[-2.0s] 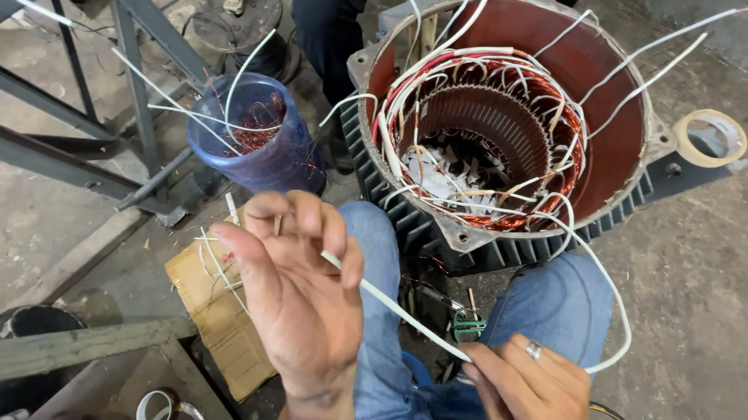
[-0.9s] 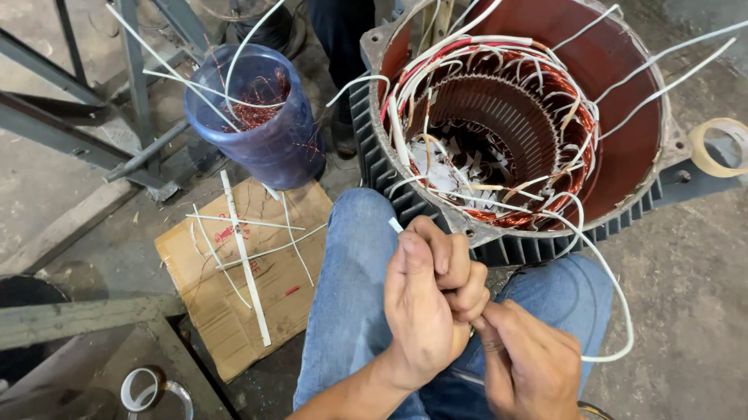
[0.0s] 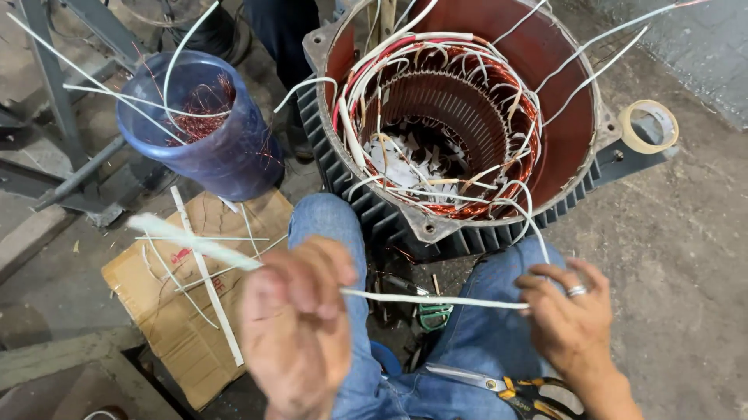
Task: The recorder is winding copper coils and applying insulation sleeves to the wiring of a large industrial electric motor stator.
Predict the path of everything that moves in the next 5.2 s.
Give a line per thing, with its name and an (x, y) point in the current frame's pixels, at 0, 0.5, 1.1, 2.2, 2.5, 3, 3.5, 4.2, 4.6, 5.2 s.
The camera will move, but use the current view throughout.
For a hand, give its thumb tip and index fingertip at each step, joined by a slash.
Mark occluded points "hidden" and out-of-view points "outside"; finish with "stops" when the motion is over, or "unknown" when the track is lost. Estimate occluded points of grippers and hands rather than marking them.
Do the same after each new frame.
white sleeved lead wire: (432, 300) (393, 356) (385, 367) (533, 348) (431, 340) (433, 325) (399, 358) (422, 316) (422, 292) (388, 276)
left hand: (277, 282)/(303, 299) (229, 278)/(224, 260) (160, 293)/(246, 294) (376, 291)/(411, 316) (373, 313)/(410, 344) (283, 281)/(329, 294) (291, 301)/(336, 330) (372, 285)/(406, 309) (312, 262)/(339, 287) (221, 214)/(273, 222)
right hand: (513, 292)/(522, 297) (438, 345)/(425, 330) (385, 365)/(396, 359) (432, 321)/(429, 319) (425, 336)/(419, 311) (487, 318)/(497, 315) (395, 355)/(405, 353) (423, 322)/(431, 317) (476, 299)/(492, 290) (429, 286)/(437, 286)

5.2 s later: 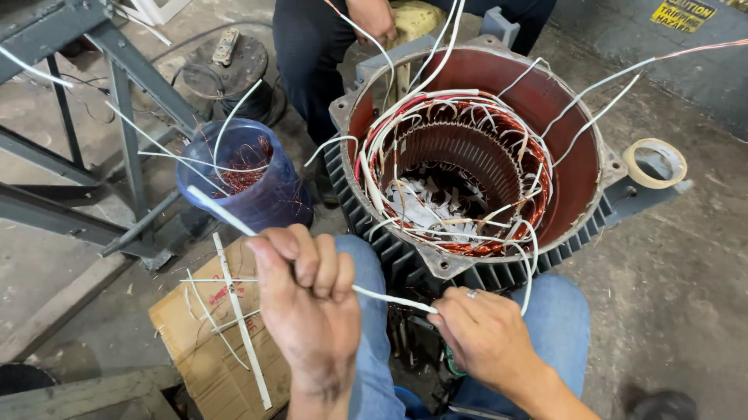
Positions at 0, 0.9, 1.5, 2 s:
white sleeved lead wire: (392, 300) (418, 245) (426, 272) (422, 327)
left hand: (249, 247)/(291, 252) (315, 194)/(354, 205) (336, 224)/(375, 226) (266, 225)/(318, 254)
right hand: (433, 311)/(440, 311) (536, 297)/(522, 271) (489, 298)/(496, 300) (442, 354)/(443, 321)

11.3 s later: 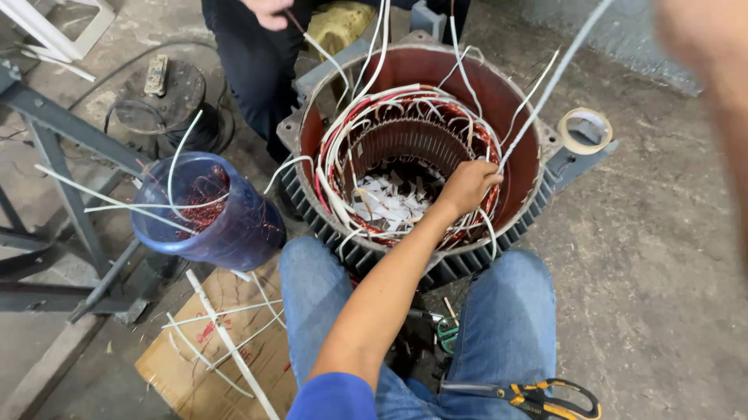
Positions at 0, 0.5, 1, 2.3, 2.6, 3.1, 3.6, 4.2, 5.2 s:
white sleeved lead wire: (547, 91) (533, 99) (538, 108) (507, 149) (469, 130) (445, 124) (420, 151) (467, 231) (467, 231)
yellow and black scissors: (520, 394) (520, 394) (520, 394) (520, 394) (520, 394) (520, 394) outside (651, 409) (527, 394)
left hand: (501, 178)/(493, 185) (500, 182)/(504, 185) (461, 209)/(454, 205) (454, 212)/(452, 196) (463, 214)/(467, 210) (466, 242)/(466, 227) (448, 233)/(435, 214) outside/(488, 419) (391, 358)/(392, 348)

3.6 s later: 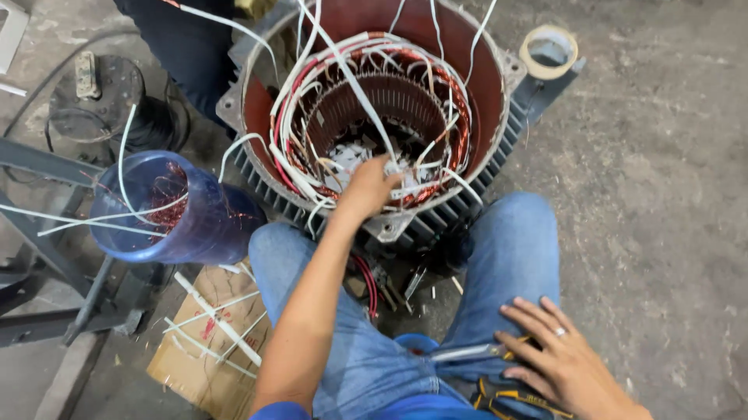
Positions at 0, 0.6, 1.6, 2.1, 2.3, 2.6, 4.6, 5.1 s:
white sleeved lead wire: (356, 87) (415, 117) stops
yellow and black scissors: (503, 349) (624, 306) (505, 315) (450, 307) hidden hidden hidden (253, 313)
yellow and black pliers: (514, 400) (528, 397) (404, 341) (397, 319) (391, 286) stops
left hand: (404, 173)/(391, 156) (475, 379)/(472, 345) (370, 307)/(371, 298) (380, 305)/(379, 307) (382, 301)/(382, 302) (403, 321)/(399, 316) (400, 331)/(393, 326) (251, 325)/(268, 311)
right hand: (503, 373)/(496, 332) (604, 315)/(616, 294) (504, 333)/(494, 308) (432, 304)/(435, 298) (421, 347)/(413, 340) (476, 366)/(470, 358) (544, 145)/(529, 139) (559, 116)/(543, 110)

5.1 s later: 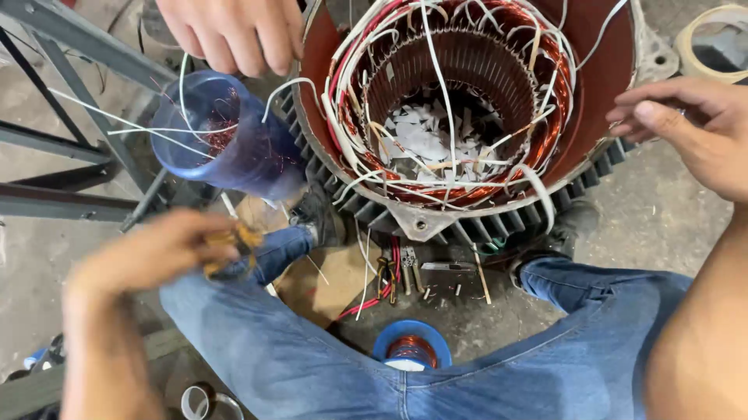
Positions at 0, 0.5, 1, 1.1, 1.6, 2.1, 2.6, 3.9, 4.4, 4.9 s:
white sleeved lead wire: (442, 84) (442, 84) (442, 84) (442, 84) (442, 84) (419, 52) (442, 44) (430, 73) stops
yellow and black scissors: (231, 249) (183, 66) (240, 37) hidden hidden hidden hidden hidden hidden hidden
left hand: (227, 259)/(250, 249) (185, 86)/(188, 53) (219, 31)/(216, 19) (195, 11)/(212, 13) (434, 144)/(427, 147) (437, 156)/(435, 171) (448, 176)/(442, 184) (395, 132)/(392, 136) (410, 152)/(392, 155) (387, 129)/(408, 132)
right hand: (645, 107)/(626, 95) (592, 104)/(582, 93) (573, 104)/(565, 93) (572, 96)/(564, 84) (535, 157)/(509, 141) (548, 128)/(522, 116) (476, 98)/(456, 11) (580, 131)/(562, 125) (512, 188)/(509, 180) (533, 190)/(516, 186)

